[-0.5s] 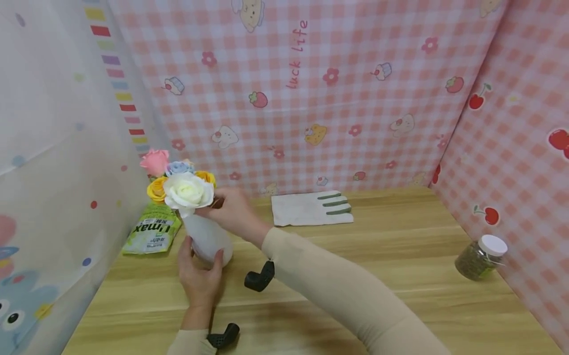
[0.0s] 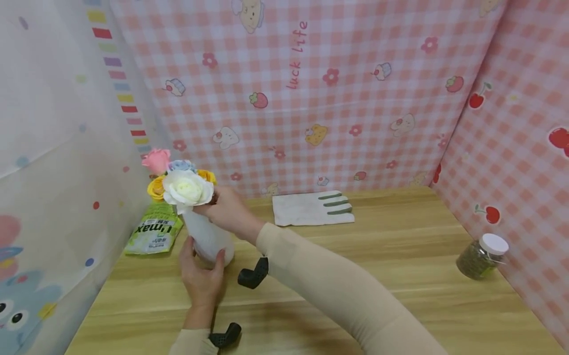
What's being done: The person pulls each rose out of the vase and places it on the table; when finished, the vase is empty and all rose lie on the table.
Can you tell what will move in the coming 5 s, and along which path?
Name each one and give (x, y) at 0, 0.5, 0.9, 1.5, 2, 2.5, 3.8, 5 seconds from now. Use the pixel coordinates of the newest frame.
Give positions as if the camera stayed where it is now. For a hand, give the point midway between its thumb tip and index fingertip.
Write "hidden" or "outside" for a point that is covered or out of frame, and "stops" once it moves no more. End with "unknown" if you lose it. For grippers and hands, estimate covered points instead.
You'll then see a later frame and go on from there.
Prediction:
white rose: (188, 188) (197, 170) (201, 182) (210, 175) (209, 171) (209, 165) (221, 145) (322, 114)
right hand: (197, 198) (198, 185) (201, 188) (206, 189) (206, 186) (203, 181) (212, 162) (288, 133)

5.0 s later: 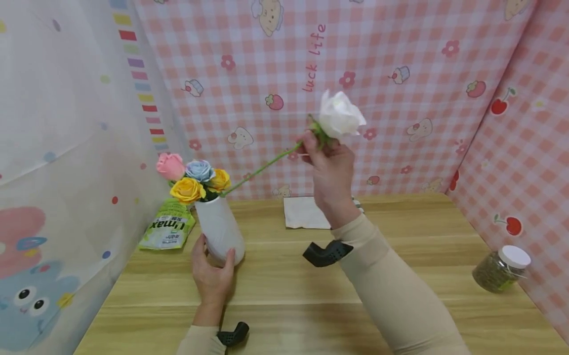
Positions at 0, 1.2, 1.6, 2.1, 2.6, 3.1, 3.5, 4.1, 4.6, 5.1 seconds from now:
white rose: (339, 117) (404, 211) (404, 223) (405, 228) (408, 229) (410, 230) (413, 230) stops
right hand: (304, 136) (400, 236) (401, 243) (402, 248) (404, 247) (407, 246) (408, 245) (406, 236) (327, 220) (221, 209)

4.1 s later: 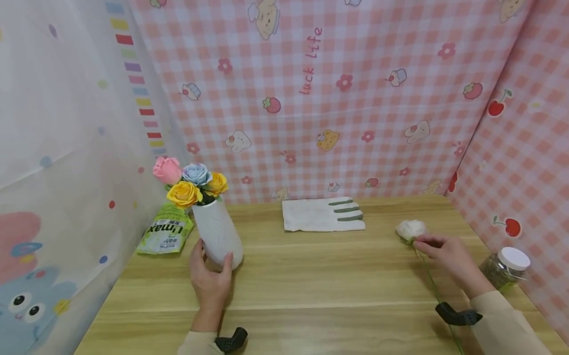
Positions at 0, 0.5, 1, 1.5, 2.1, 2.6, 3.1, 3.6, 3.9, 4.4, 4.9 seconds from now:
yellow rose: (184, 194) (184, 194) (184, 194) (184, 194) (196, 189) (200, 190) (208, 172) (238, 150) (262, 137) (347, 121) (419, 170)
right hand: (405, 238) (325, 222) (218, 212) (196, 210) (202, 200) (205, 203) (207, 188) (225, 169) (244, 156) (315, 138) (391, 186)

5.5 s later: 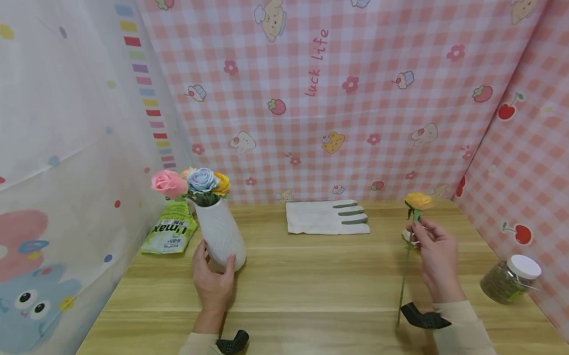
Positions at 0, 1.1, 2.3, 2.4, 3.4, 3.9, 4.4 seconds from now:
yellow rose: (418, 202) (386, 230) (388, 236) (389, 236) stops
right hand: (406, 220) (387, 242) (386, 249) (387, 249) (392, 246) (381, 222) (292, 214)

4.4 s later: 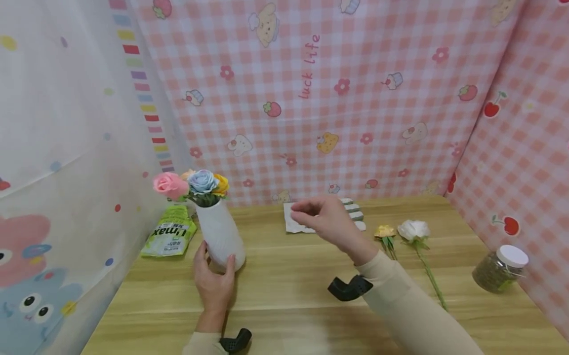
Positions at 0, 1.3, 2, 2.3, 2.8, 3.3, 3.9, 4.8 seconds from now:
pink rose: (171, 185) (171, 185) (188, 188) (209, 174) (240, 157) (262, 141) (332, 132) (400, 183)
right hand: (290, 212) (196, 205) (204, 203) (212, 193) (227, 178) (242, 161) (294, 147) (369, 202)

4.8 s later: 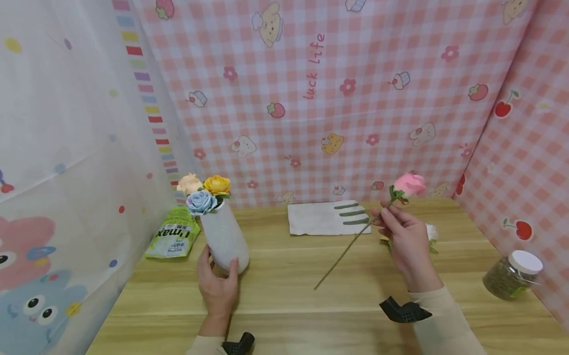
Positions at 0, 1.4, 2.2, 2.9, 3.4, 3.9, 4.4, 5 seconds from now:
pink rose: (408, 185) (367, 233) (370, 238) stops
right hand: (375, 204) (367, 257) (369, 263) (368, 262) (370, 246) (290, 229) (220, 209) (206, 207)

